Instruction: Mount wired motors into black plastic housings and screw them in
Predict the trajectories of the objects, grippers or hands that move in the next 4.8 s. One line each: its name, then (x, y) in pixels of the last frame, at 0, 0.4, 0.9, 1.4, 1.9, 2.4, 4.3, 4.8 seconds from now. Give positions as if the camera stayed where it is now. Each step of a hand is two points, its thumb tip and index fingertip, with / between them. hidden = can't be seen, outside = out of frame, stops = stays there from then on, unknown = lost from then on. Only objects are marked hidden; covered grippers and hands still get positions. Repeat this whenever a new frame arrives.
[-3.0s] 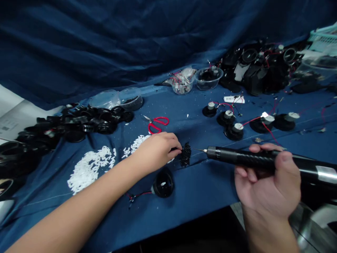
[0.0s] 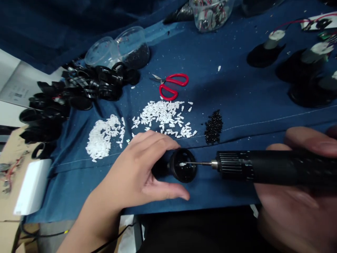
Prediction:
black electric screwdriver: hidden hidden hidden (270, 183) (279, 184) (300, 161) hidden hidden
black housing with wired motor: (180, 165) (179, 167) (180, 170) (180, 171) (180, 174) (179, 168) stops
left hand: (191, 203)/(181, 153) (186, 184)/(188, 158) (184, 184)/(192, 155) (183, 181)/(192, 156) (182, 183)/(190, 158) (182, 178)/(187, 153) (174, 159)/(180, 158) (175, 160)/(181, 159)

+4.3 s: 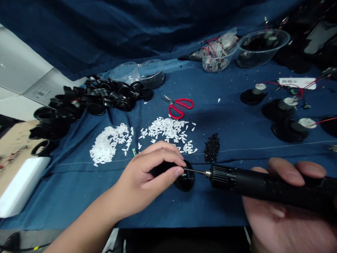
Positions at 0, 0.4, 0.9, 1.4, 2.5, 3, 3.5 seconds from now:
black electric screwdriver: hidden hidden hidden (269, 191) hidden hidden (233, 156)
black housing with wired motor: (184, 179) (184, 179) (181, 175) (179, 179) (177, 190) (169, 191) (156, 193)
left hand: (180, 170)/(185, 169) (181, 170)/(186, 170) (189, 197)/(190, 160) (185, 198)/(190, 166) (187, 217)/(195, 175) unknown

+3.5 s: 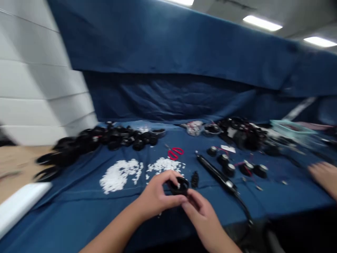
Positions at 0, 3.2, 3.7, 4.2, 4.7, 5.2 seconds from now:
silver motor with wires: hidden hidden outside (145, 161) (170, 174) (175, 170)

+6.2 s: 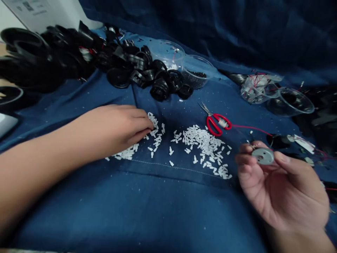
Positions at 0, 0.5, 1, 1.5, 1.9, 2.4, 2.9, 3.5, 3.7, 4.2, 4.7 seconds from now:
silver motor with wires: (263, 157) (274, 161) (273, 158) (263, 162) (231, 168) (199, 188) (191, 186) (188, 191) (186, 193) stops
left hand: (149, 132)/(152, 132) (146, 133)/(152, 135) (149, 132)/(150, 132) (147, 132)/(149, 132) (155, 140)/(155, 140) (178, 185)/(178, 186) (177, 186)/(175, 184) (178, 192)/(174, 190) (178, 192)/(172, 192) (179, 192)/(169, 193) (178, 191)/(168, 192)
right hand: (273, 152)/(256, 146) (288, 150)/(268, 147) (284, 159)/(262, 143) (269, 164)/(252, 148) (239, 166)/(225, 157) (196, 194)/(197, 181) (188, 195)/(188, 180) (185, 197)/(186, 184) (181, 197)/(183, 185) (177, 198)/(179, 187) (177, 199)/(178, 189)

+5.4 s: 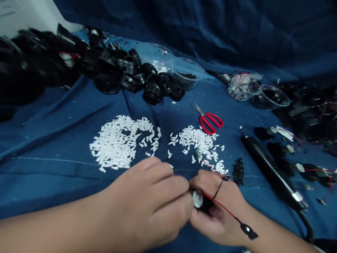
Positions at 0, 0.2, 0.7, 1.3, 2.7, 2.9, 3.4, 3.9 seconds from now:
silver motor with wires: (196, 199) (197, 199) (193, 193) hidden (197, 200) hidden hidden hidden
left hand: (182, 207)/(185, 206) (187, 222)/(195, 215) (181, 209)/(198, 201) (178, 214)/(194, 206) (179, 214)/(201, 208) (181, 220)/(203, 210) (182, 230)/(203, 218) (182, 224)/(201, 211)
right hand: (189, 206)/(187, 197) (190, 211)/(189, 203) (194, 208)/(193, 200) (195, 208)/(198, 214) (188, 202)/(191, 193) (186, 205)/(185, 191) (188, 208)/(183, 198) (183, 206)/(182, 193)

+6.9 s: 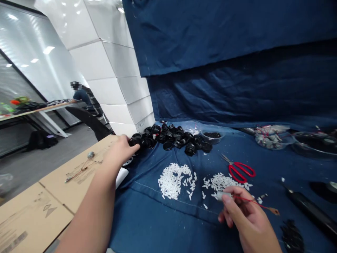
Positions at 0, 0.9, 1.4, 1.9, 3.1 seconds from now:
silver motor with wires: (223, 196) (221, 217) (216, 224) (217, 225) hidden
black plastic housing: hidden (213, 230) (213, 231) (213, 234) (231, 208)
right hand: (223, 194)/(222, 192) (214, 218)/(223, 217) (203, 227)/(223, 224) (218, 237)/(212, 218) (238, 193)/(229, 203)

